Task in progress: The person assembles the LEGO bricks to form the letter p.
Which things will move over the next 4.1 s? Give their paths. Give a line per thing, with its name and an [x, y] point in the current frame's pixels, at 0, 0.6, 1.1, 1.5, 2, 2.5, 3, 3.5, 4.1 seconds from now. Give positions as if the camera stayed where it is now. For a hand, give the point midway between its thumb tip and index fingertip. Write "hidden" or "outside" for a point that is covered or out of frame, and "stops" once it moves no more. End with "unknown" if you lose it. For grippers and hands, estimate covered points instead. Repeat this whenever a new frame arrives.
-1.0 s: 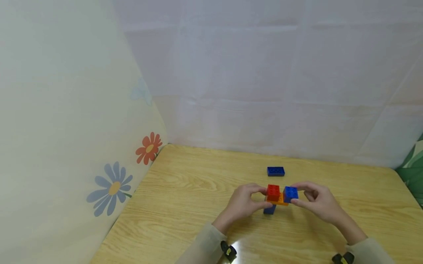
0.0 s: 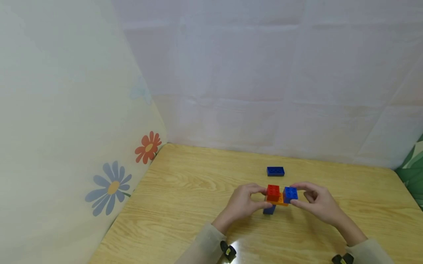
right hand: [276, 192] [279, 181] [278, 171] [274, 167] [271, 165] [266, 165] [264, 168] [263, 170] [265, 175]

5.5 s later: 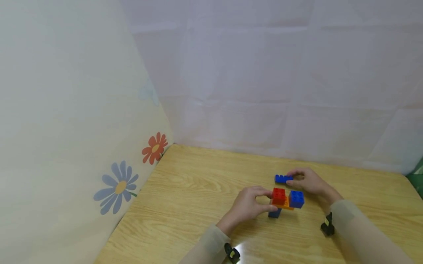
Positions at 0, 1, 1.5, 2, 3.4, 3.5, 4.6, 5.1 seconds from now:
long blue LEGO brick: [284, 179] [290, 176] [291, 176] [293, 180] [287, 191] stops
right hand: [271, 177] [276, 175] [278, 176] [280, 180] [274, 191] [274, 191] [282, 194] [284, 195]

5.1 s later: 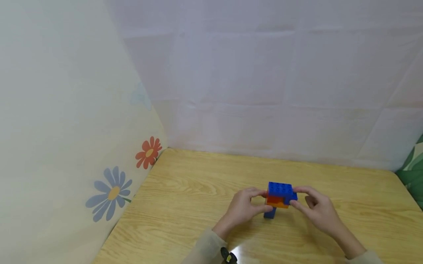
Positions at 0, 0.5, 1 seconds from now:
square blue LEGO block: [291, 199] [292, 192] [287, 190]
long blue LEGO brick: [280, 189] [283, 180] [277, 179]
right hand: [277, 195] [278, 185] [270, 189]

